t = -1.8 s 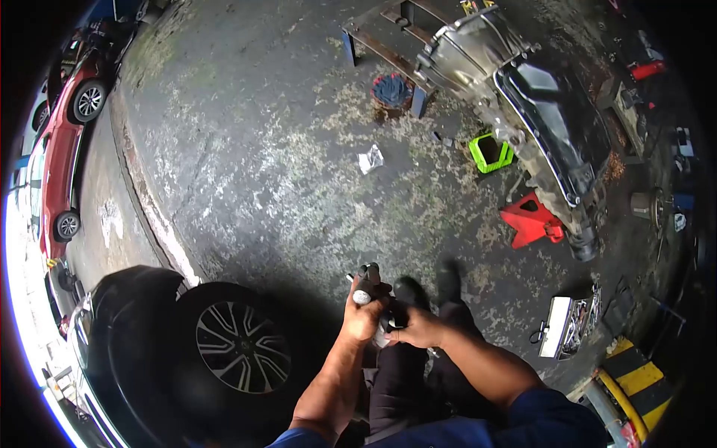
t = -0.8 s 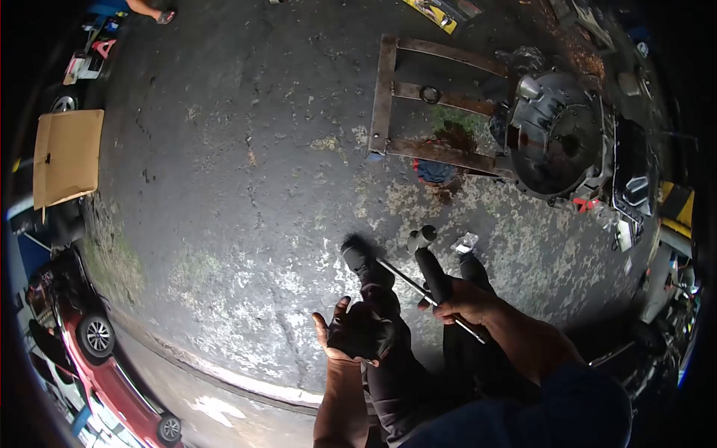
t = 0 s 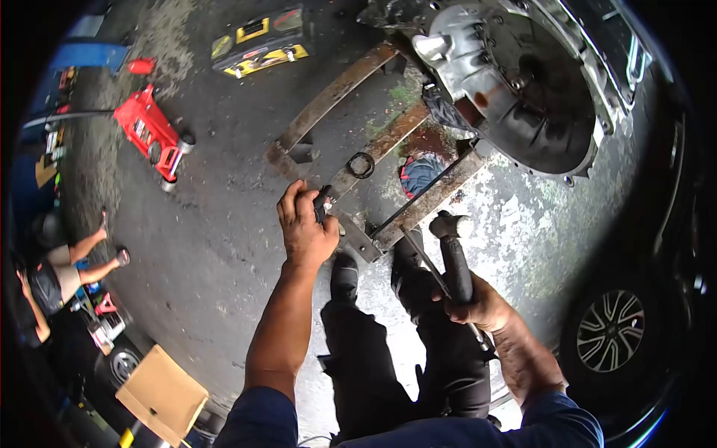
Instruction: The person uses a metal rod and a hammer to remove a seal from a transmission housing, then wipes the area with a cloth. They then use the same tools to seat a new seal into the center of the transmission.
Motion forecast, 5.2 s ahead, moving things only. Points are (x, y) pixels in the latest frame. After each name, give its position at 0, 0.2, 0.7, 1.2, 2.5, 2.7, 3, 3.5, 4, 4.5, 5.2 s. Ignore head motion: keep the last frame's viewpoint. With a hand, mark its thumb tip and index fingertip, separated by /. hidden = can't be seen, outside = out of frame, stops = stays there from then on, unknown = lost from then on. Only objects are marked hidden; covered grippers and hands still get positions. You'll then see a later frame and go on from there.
ball-peen hammer: (454, 255) (463, 245) (492, 221) (514, 227) (491, 264) (492, 259) (482, 235) (473, 238) (455, 233) (485, 240) (484, 239)
black and white cloth bundle: (323, 205) (341, 196) (333, 210) stops
steel extension rod: (423, 258) (433, 237) (473, 196) (520, 193) (526, 129) (518, 157) (511, 220) (496, 243) (473, 246) (502, 257) (501, 253)
steel extension rod: (473, 328) (459, 282) (463, 273) (463, 222) (476, 154) (460, 181) (448, 227) (444, 241) (421, 247) (283, 150) (283, 143)
left hand: (321, 213)/(315, 193) (346, 211)/(334, 179) (453, 245)/(466, 239) (451, 240)/(460, 240) (480, 157)/(493, 155) (454, 191)/(470, 189) (439, 238)/(449, 239) (427, 251)/(424, 250) (410, 256)/(409, 249) (285, 161)/(279, 157) (287, 153)/(269, 144)
right hand: (454, 319)/(439, 279) (457, 309)/(453, 264) (459, 267)/(475, 225) (469, 244)/(505, 212) (486, 274)/(496, 252) (488, 262)/(518, 242) (491, 233)/(488, 216) (489, 238)/(481, 233) (470, 227)/(456, 232) (503, 238)/(496, 230) (493, 235)/(487, 227)

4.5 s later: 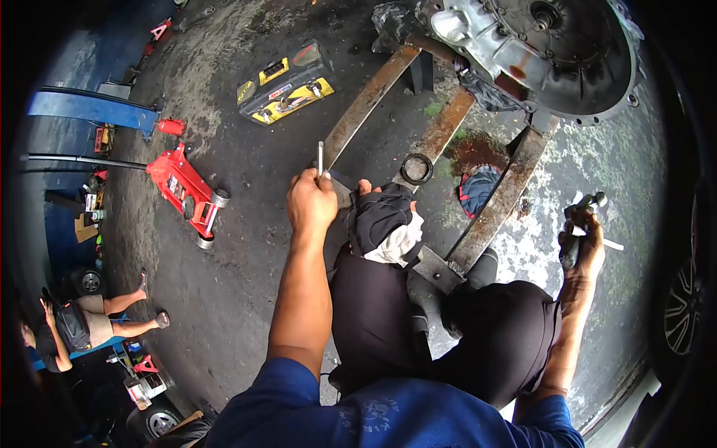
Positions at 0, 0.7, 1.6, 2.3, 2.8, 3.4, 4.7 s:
ball-peen hammer: (576, 227) (575, 225) (569, 186) (560, 194) (567, 169) (553, 112) (546, 128)
steel extension rod: (599, 240) (598, 235) (594, 194) (545, 60) (546, 51) (546, 52) (532, 51)
left hand: (324, 174)/(317, 172) (325, 164)/(303, 159) (563, 210)/(566, 191) (549, 41)/(556, 49) (547, 34)/(554, 32) (550, 35)/(553, 31) (534, 36)/(538, 29)
right hand: (594, 216)/(584, 209) (585, 215)/(573, 209) (571, 181)/(549, 184) (561, 225)/(564, 204) (575, 201)/(576, 167) (563, 141)/(567, 112) (559, 158)/(558, 121)

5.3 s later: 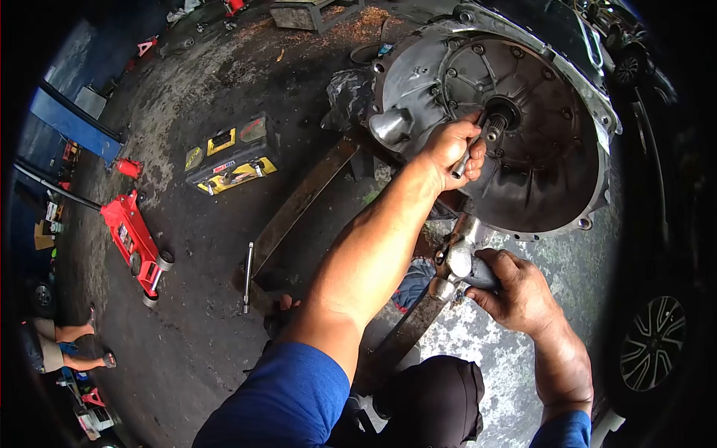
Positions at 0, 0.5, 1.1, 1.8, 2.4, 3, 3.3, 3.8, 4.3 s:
ball-peen hammer: (467, 264) (451, 218) (442, 252) (463, 241) (454, 250) (473, 251) (480, 258) (494, 273) (500, 260)
steel extension rod: (470, 148) (472, 140) (465, 138) (477, 134) (475, 134) (481, 148) (496, 165) (513, 156) (510, 157)
left hand: (479, 128)/(491, 115) (480, 126)/(493, 114) (476, 120)/(490, 108) (504, 115)/(500, 100) (504, 115)/(497, 100) (517, 130)/(508, 111) (529, 141)/(521, 143) (521, 134)/(525, 139) (518, 131)/(521, 142)
right hand: (471, 296)/(480, 254) (460, 256)/(471, 214) (457, 286)/(457, 238) (472, 276)/(483, 236) (474, 279)/(485, 234) (480, 287)/(493, 244) (485, 293)/(499, 250) (494, 308)/(508, 262) (500, 299)/(518, 255)

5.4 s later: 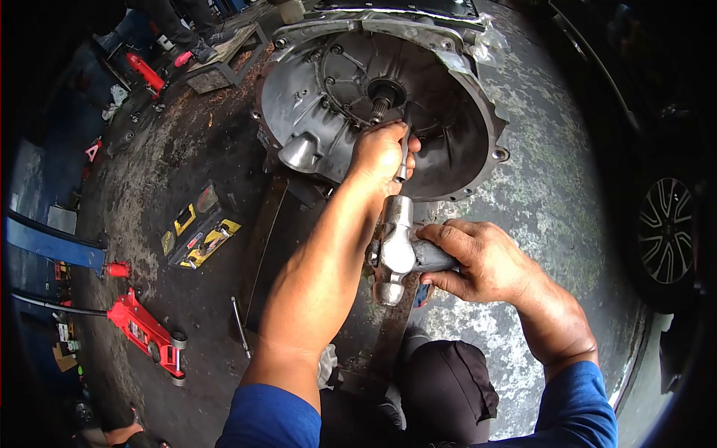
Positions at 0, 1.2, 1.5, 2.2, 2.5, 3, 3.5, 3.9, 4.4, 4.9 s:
ball-peen hammer: (410, 253) (402, 254) (403, 255) (391, 219) (376, 257) (375, 226) (404, 252) (406, 255) (385, 235) (363, 227)
steel extension rod: (403, 148) (388, 151) (380, 145) (380, 144) (376, 146) (376, 145) (372, 148) (375, 151) (374, 150) (377, 145)
left hand: (402, 122)/(411, 125) (388, 135)/(386, 129) (381, 125)/(381, 128) (383, 122)/(388, 131) (379, 124)/(383, 126) (382, 125)/(381, 129) (367, 123)/(372, 128) (370, 122)/(373, 126) (369, 120)/(373, 122) (372, 121)/(382, 119)
right hand: (430, 282)/(421, 233) (425, 282)/(419, 239) (428, 282)/(427, 243) (414, 247)/(421, 220) (410, 277)/(412, 248) (405, 253)/(410, 225) (417, 280)/(409, 238) (416, 287)/(410, 245) (396, 270)/(388, 226) (375, 260)/(368, 212)

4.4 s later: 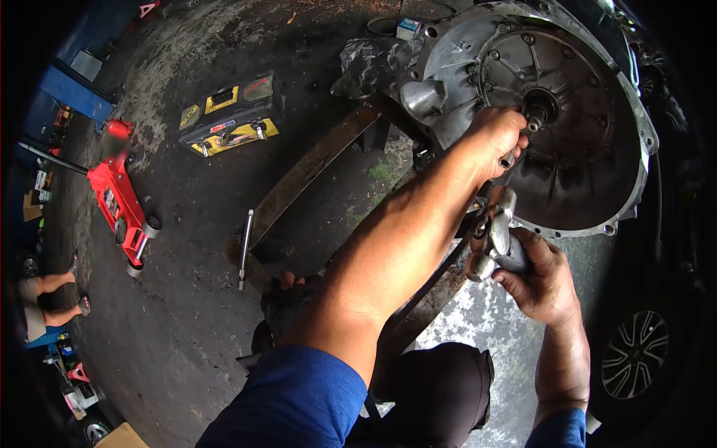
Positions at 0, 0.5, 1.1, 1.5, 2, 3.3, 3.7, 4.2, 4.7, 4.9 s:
ball-peen hammer: (501, 240) (499, 223) (502, 231) (504, 231) (504, 193) (517, 224) (530, 214) (533, 213) (525, 240) (531, 253)
steel extension rod: (511, 148) (510, 144) (513, 131) (513, 127) (517, 120) (521, 133) (522, 132) (525, 132) (526, 136) (541, 156)
left hand: (524, 120)/(526, 124) (522, 121)/(528, 126) (534, 111)/(525, 98) (531, 108)/(526, 99) (530, 107)/(521, 93) (558, 119)/(544, 99) (557, 122)/(542, 99) (559, 124)/(544, 99) (560, 126)/(545, 105) (572, 144)/(560, 123)
right hand: (493, 279)/(509, 233) (492, 262)/(512, 212) (500, 270)/(517, 221) (501, 269)/(519, 220) (506, 234)/(522, 184) (519, 264)/(537, 218) (529, 257)/(546, 212) (531, 260)/(549, 213) (527, 284)/(547, 232) (530, 293)/(549, 245)

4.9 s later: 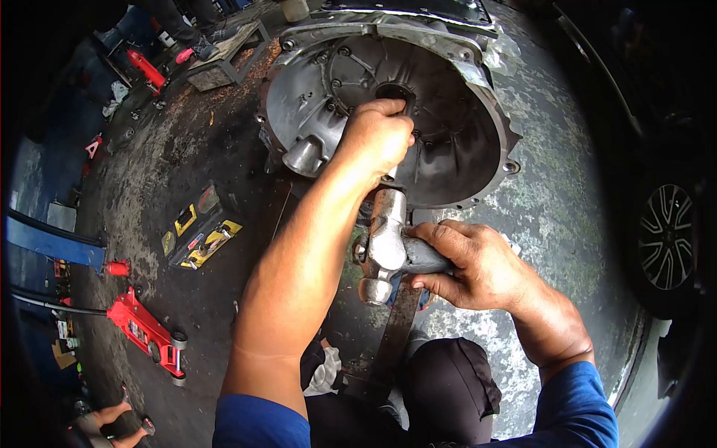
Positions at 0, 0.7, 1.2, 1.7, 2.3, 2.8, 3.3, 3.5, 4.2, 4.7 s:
ball-peen hammer: (400, 251) (413, 250) (416, 246) (415, 223) (408, 247) (418, 246) (410, 243) (408, 231) (403, 224) (392, 250)
right hand: (421, 284)/(416, 234) (433, 286)/(433, 235) (436, 282)/(437, 231) (434, 261)/(434, 211) (434, 278)/(430, 226) (435, 284)/(434, 234) (431, 280)/(430, 229) (428, 268)/(428, 219) (421, 260)/(423, 212) (419, 279)/(415, 230)

